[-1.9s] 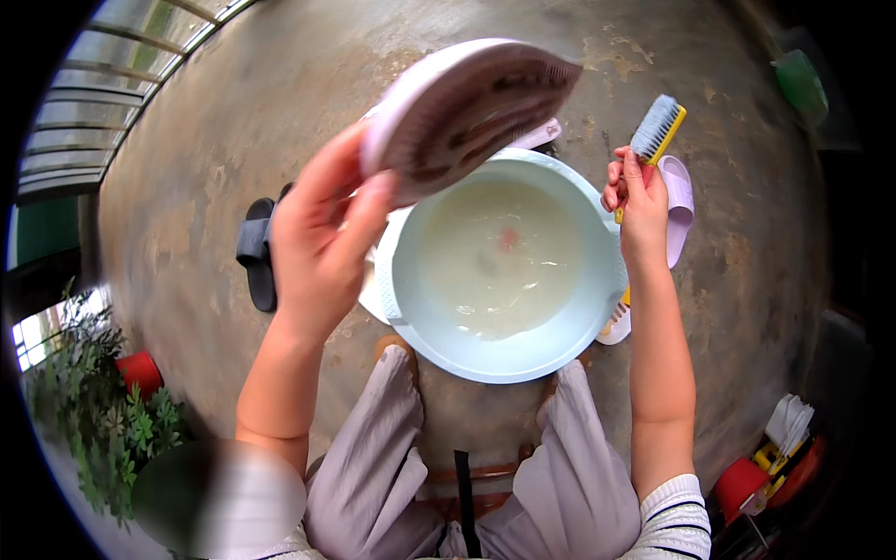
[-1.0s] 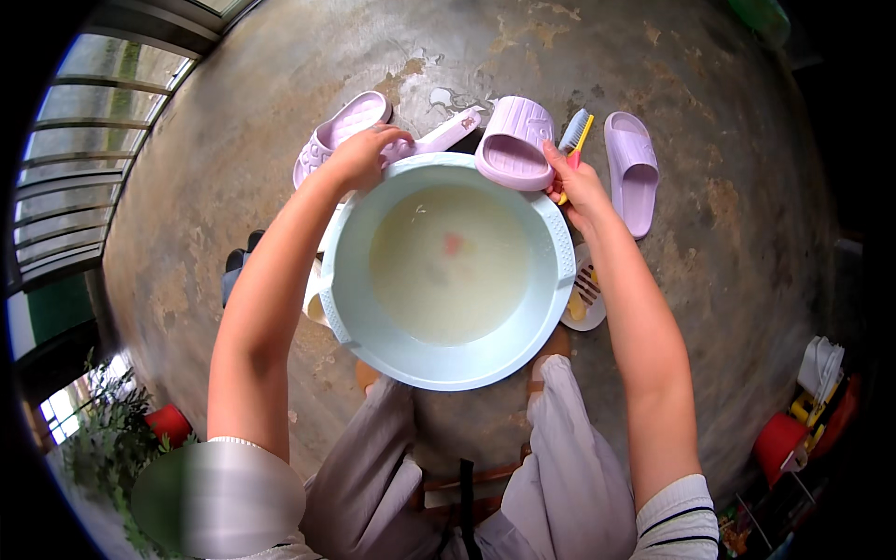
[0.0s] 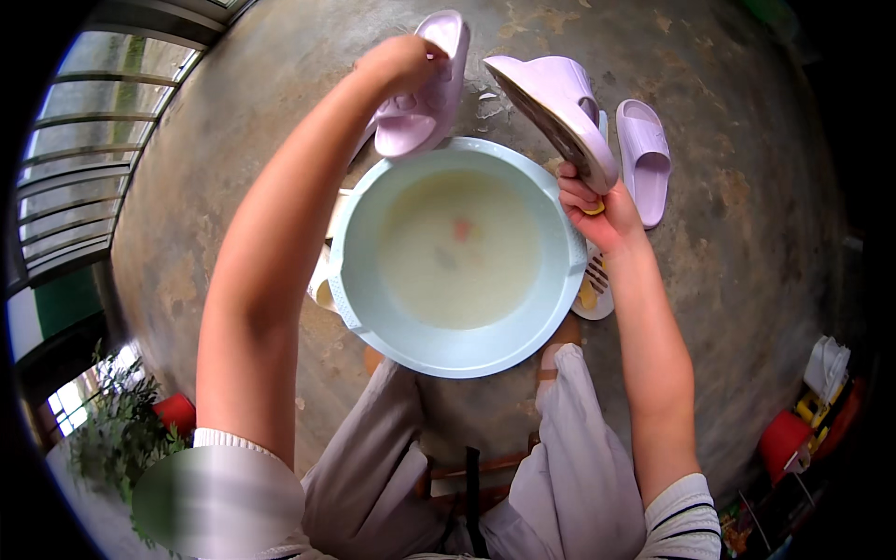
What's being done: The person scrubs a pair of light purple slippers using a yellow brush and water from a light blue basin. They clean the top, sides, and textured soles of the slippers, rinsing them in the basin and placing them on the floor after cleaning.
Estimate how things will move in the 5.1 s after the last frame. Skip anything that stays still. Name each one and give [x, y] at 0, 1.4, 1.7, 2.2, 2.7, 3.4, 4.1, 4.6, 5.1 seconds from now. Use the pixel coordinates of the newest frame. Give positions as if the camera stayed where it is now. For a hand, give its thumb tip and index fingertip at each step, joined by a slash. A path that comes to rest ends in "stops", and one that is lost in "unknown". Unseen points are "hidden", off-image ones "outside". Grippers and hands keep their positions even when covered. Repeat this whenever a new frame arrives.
light purple ribbed slipper: [556, 116] [473, 264] [449, 306] [449, 287] [460, 295] [462, 310] [464, 312] [460, 309] [436, 282]
yellow scrub brush: [602, 140] [581, 170] [509, 190] [458, 219] [468, 253] [467, 290] [458, 278] [447, 245] [456, 256]
light purple quilted slipper: [424, 87] [415, 127] stops
left hand: [436, 64]/[438, 61] [480, 264]/[438, 205] [440, 268]/[426, 222] [412, 238]/[414, 222] [425, 248]/[431, 240] [439, 260]/[439, 239] [429, 252]/[432, 240] [417, 241]/[426, 232] [384, 226]/[409, 214]
right hand: [596, 142]/[567, 151] [517, 230]/[532, 192] [477, 248]/[479, 223] [478, 250]/[460, 209] [486, 273]/[471, 244] [487, 306]/[469, 280] [474, 293]/[460, 265] [464, 273]/[446, 246] [469, 276]/[445, 252]

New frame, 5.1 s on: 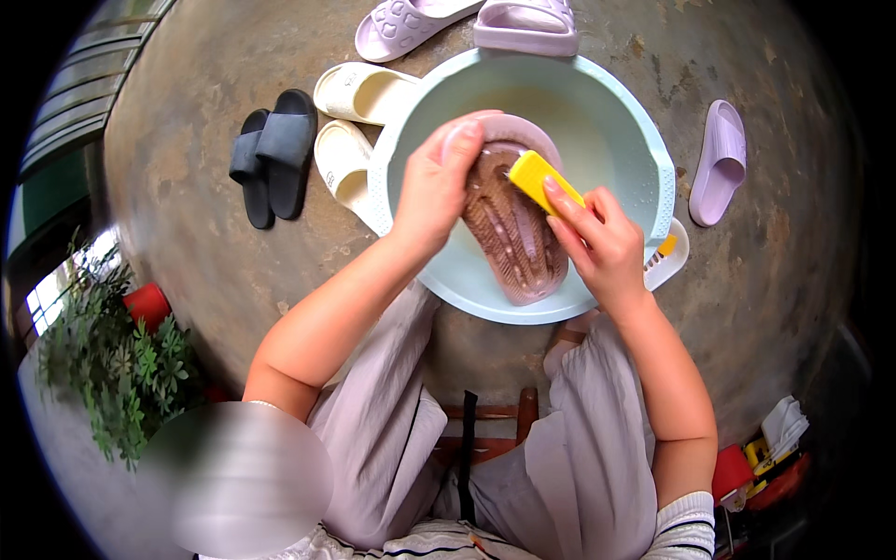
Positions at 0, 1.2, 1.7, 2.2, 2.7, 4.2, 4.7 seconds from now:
light purple ribbed slipper: [511, 207] [504, 206] [510, 226] [526, 217] [527, 218] [505, 172] [507, 171]
yellow scrub brush: [547, 186] [538, 187] [520, 217] [537, 212] [541, 213] [479, 200] [484, 200]
left hand: [472, 123]/[497, 120] [464, 211]/[452, 183] [461, 227]/[449, 210] [468, 227]/[457, 208] [470, 231]/[457, 205] [455, 190]/[462, 167] [456, 191]/[462, 168]
right hand: [551, 213]/[540, 178] [525, 224]/[522, 189] [521, 250]/[517, 214] [536, 245]/[536, 208] [543, 245]/[544, 210] [509, 224]/[501, 185] [514, 217]/[511, 183]

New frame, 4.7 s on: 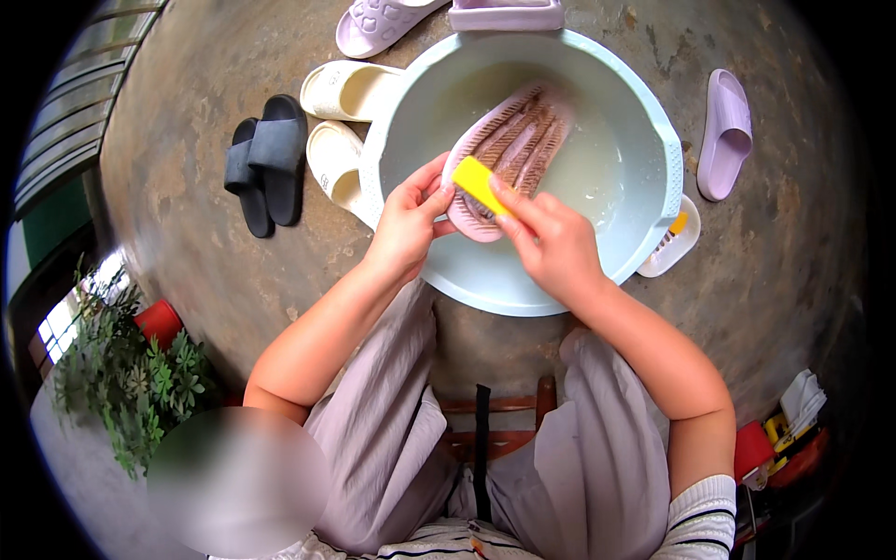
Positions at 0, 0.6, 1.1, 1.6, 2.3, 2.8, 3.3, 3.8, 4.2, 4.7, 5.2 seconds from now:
light purple ribbed slipper: [507, 157] [478, 154] [516, 162] [507, 181] [486, 162] [512, 169] [515, 172] [570, 191] [551, 171] [542, 190] [508, 206]
yellow scrub brush: [484, 189] [593, 130] [510, 189] [506, 188] [578, 144] [512, 215] [533, 208] [653, 156] [645, 129] [624, 148] [568, 151]
left hand: [455, 183]/[460, 158] [436, 206]/[419, 159] [503, 207]/[487, 153] [490, 223]/[478, 162] [470, 224]/[441, 158] [479, 197]/[481, 176] [485, 204]/[478, 175] [495, 291]/[499, 186] [493, 281]/[481, 185] [539, 185]/[518, 136] [508, 174]/[493, 110]
right hand: [517, 205]/[511, 170] [593, 169]/[592, 126] [531, 222]/[535, 175] [526, 234]/[521, 189] [573, 184]/[579, 138] [526, 262]/[517, 220] [548, 252]/[540, 214] [627, 179]/[642, 135] [605, 169]/[643, 121] [598, 188]/[613, 142] [595, 205]/[584, 153]

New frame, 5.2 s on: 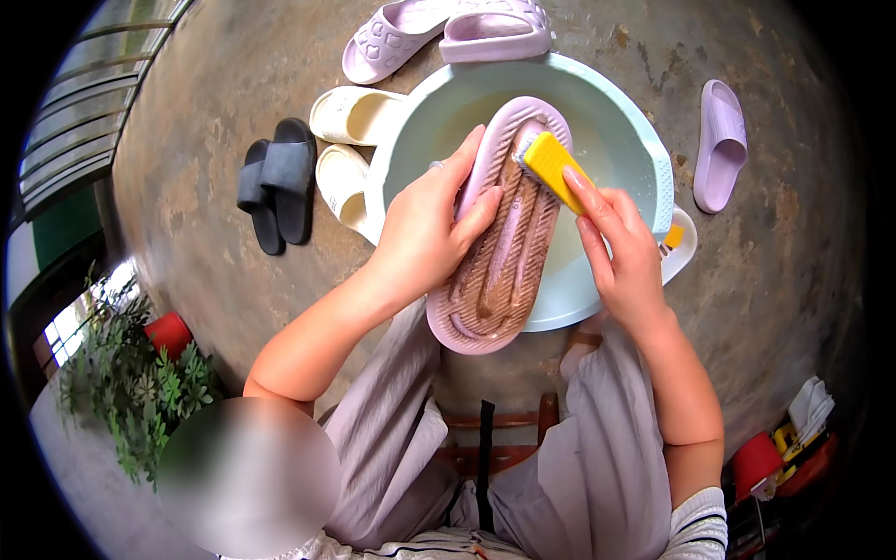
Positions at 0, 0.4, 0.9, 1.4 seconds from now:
light purple ribbed slipper: [500, 227] [495, 247] [498, 250] [502, 253]
yellow scrub brush: [554, 172] [534, 209] [532, 221] [540, 188]
left hand: [498, 197]/[484, 137] [490, 216]/[481, 150] [493, 196]/[499, 155] [486, 183]/[503, 154]
right hand: [583, 222]/[569, 174] [561, 230]/[546, 200] [549, 253]/[534, 226] [554, 228]/[547, 196]

